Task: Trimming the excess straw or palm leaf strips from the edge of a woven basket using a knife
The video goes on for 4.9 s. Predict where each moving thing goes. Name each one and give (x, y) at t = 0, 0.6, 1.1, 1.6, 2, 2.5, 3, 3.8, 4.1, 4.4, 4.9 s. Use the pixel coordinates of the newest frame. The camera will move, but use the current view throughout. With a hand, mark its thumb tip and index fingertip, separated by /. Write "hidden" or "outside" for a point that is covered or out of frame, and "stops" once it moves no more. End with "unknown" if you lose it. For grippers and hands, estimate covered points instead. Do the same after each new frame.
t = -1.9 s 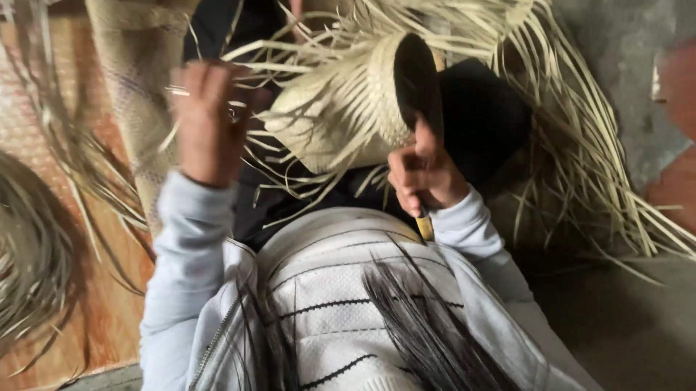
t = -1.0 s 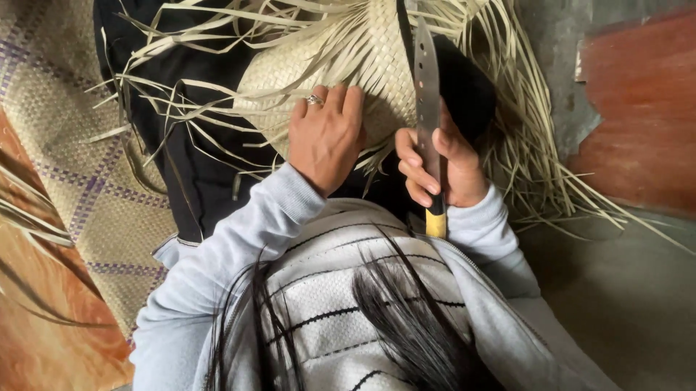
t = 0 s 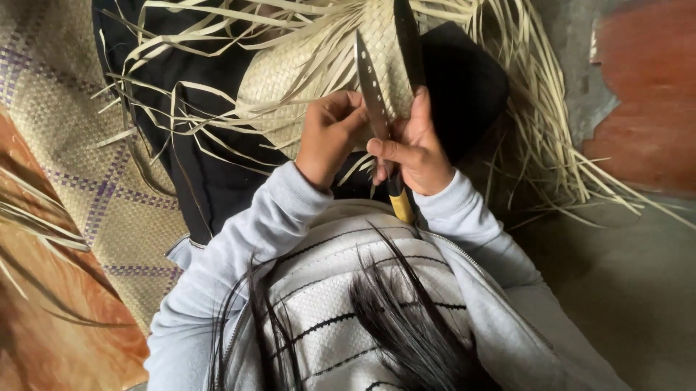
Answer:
woven palm leaf basket: (329, 74) (331, 78) (331, 78) (318, 89) (315, 93) (322, 97) (334, 81) (357, 90) (368, 92) (385, 81) (365, 88)
yellow-handled knife: (381, 130) (384, 131) (415, 140) (424, 134) (407, 131) (425, 132) (414, 134) (401, 141) (396, 137) (423, 140) (496, 148)
thin palm leaf strip: hidden hidden hidden hidden hidden hidden hidden hidden hidden (366, 187) (296, 213)
left hand: (379, 111)/(379, 115) (380, 114)/(376, 116) (380, 116)/(379, 114) (380, 112)/(373, 121) (378, 114)/(373, 126) (381, 115)/(377, 128) (394, 118)/(388, 130) (400, 126)/(398, 134) (402, 128)/(400, 137) (429, 119)/(429, 129) (348, 190)/(345, 184)
right hand: (369, 144)/(403, 75) (374, 144)/(395, 75) (400, 154)/(419, 63) (444, 132)/(402, 129) (400, 140)/(409, 148) (428, 127)/(420, 132) (409, 141)/(411, 152) (396, 162)/(406, 157) (394, 169)/(404, 159) (399, 167)/(404, 163) (475, 149)/(488, 125)

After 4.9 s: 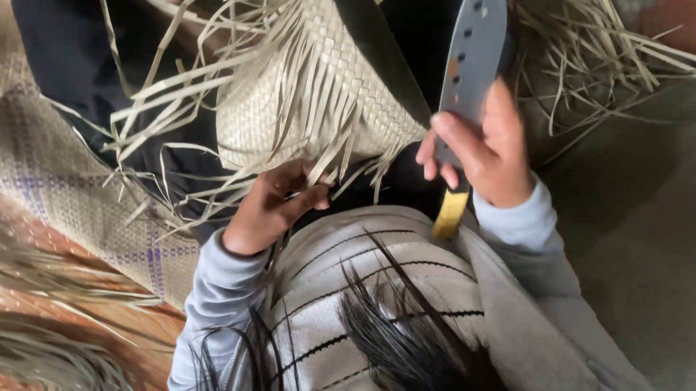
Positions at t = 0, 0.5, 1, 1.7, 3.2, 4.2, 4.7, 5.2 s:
woven palm leaf basket: (313, 89) (304, 94) (306, 103) (286, 101) (270, 107) (282, 105) stops
yellow-handled knife: (463, 109) (423, 102) (431, 83) (431, 99) (359, 135) (355, 124) stops
thin palm leaf strip: (286, 234) (221, 282) (124, 364) hidden hidden hidden hidden hidden
left hand: (330, 196)/(327, 190) (228, 268)/(227, 238) (70, 311)/(44, 259) (333, 149)/(310, 144) (309, 135)/(293, 139) (335, 123)/(339, 138) stops
right hand: (440, 117)/(448, 84) (378, 136)/(401, 67) (384, 117)/(412, 57) (407, 103)/(412, 75) (356, 161)/(358, 148) (347, 138)/(373, 150) (346, 140)/(369, 150) (346, 140)/(370, 155)

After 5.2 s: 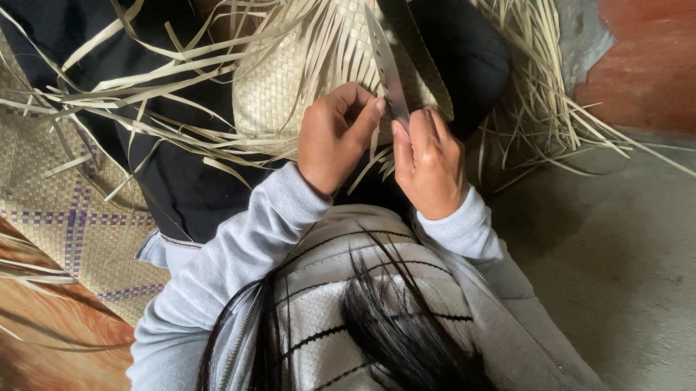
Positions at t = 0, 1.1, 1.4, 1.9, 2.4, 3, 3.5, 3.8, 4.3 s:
woven palm leaf basket: (328, 67) (321, 71) (322, 70) (328, 65) (348, 62) (339, 67) (325, 62) (320, 64) (314, 68)
yellow-handled knife: (398, 106) (398, 106) (398, 105) (392, 99) (410, 99) (457, 111) (417, 137) (424, 126) (407, 128)
thin palm leaf strip: hidden hidden hidden hidden (335, 188) (305, 240) hidden hidden hidden
left hand: (378, 103)/(378, 118) (375, 101)/(374, 118) (376, 103)/(375, 118) (379, 104)/(384, 113) (384, 99)/(388, 104) (380, 109)/(380, 115) (379, 121)/(384, 132) stops
right hand: (390, 120)/(407, 141) (392, 115)/(408, 136) (390, 114)/(406, 135) (390, 116)/(407, 121) (409, 119)/(421, 113) (463, 122)/(442, 69) (429, 151)/(405, 91) (421, 148)/(409, 102) (411, 149)/(406, 92)

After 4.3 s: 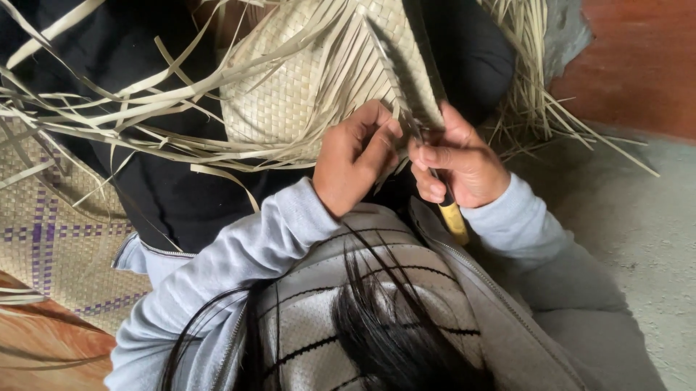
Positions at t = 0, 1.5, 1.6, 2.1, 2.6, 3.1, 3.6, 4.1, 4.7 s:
woven palm leaf basket: (324, 67) (323, 85) (323, 84) (330, 79) (325, 82) (315, 89) (324, 89) (361, 91) (350, 122)
yellow-handled knife: (418, 133) (412, 132) (411, 131) (415, 141) (430, 135) (430, 126) (403, 110) (367, 147) (496, 132)
thin palm leaf strip: hidden hidden hidden hidden hidden hidden hidden (357, 205) outside
left hand: (391, 125)/(398, 139) (389, 115)/(390, 129) (392, 118)/(392, 129) (383, 109)/(393, 125) (376, 132)/(380, 126) (371, 122)/(378, 143) (372, 125)/(380, 145) (390, 119)/(396, 138) (100, 235)/(107, 224)
right hand: (421, 154)/(418, 96) (420, 149)/(407, 96) (418, 153)/(407, 95) (419, 161)/(411, 95) (441, 157)/(425, 95) (447, 144)/(421, 130) (405, 125)/(407, 125) (381, 163)/(380, 139) (458, 137)/(491, 112)

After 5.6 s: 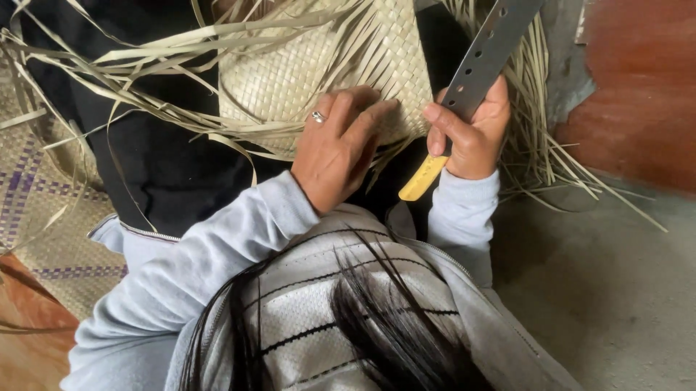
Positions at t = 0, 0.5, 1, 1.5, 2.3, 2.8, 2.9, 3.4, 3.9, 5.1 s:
woven palm leaf basket: (324, 74) (327, 64) (332, 70) (357, 69) (340, 76) (326, 83) (323, 84) (329, 76) (330, 72) (320, 59)
yellow-handled knife: (463, 96) (468, 89) (468, 94) (480, 92) (460, 104) (450, 103) (447, 103) (447, 98) (449, 98) (421, 103)
left hand: (373, 135)/(391, 100) (378, 138)/(395, 102) (369, 137)/(391, 108) (348, 155)/(347, 139) (365, 181)/(362, 182) (370, 139)/(365, 139) (363, 135)/(363, 135) (365, 121)/(366, 113) (369, 139)/(359, 135) (384, 94)/(384, 104)
right hand: (432, 110)/(465, 70) (427, 113)/(464, 82) (427, 115)/(464, 99) (420, 125)/(452, 110) (409, 121)/(430, 141) (400, 121)/(418, 135) (400, 119)/(417, 132) (402, 113)/(419, 126) (407, 117)/(424, 129) (420, 122)/(412, 126)

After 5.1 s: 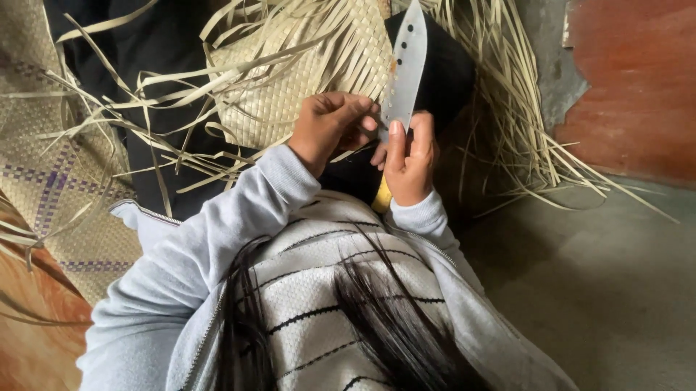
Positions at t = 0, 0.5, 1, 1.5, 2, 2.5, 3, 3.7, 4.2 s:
woven palm leaf basket: (304, 71) (310, 67) (314, 62) (319, 61) (333, 64) (331, 67) (330, 70) (342, 71) (342, 71)
yellow-handled knife: (398, 106) (400, 102) (397, 101) (394, 106) (393, 102) (395, 107) (387, 109) (451, 119) (422, 108)
left hand: (366, 100)/(368, 110) (362, 88)/(371, 105) (375, 105)/(372, 106) (375, 104)/(370, 108) (372, 104)/(371, 107) (375, 107)/(372, 109) (374, 109)/(373, 113) (226, 164)/(239, 148) (312, 135)/(310, 125)
right hand: (397, 124)/(392, 128) (400, 122)/(394, 127) (394, 124)/(394, 126) (389, 121)/(393, 131) (383, 123)/(390, 129) (388, 123)/(393, 129) (380, 123)/(387, 130) (435, 142)/(435, 140) (417, 126)/(407, 139)

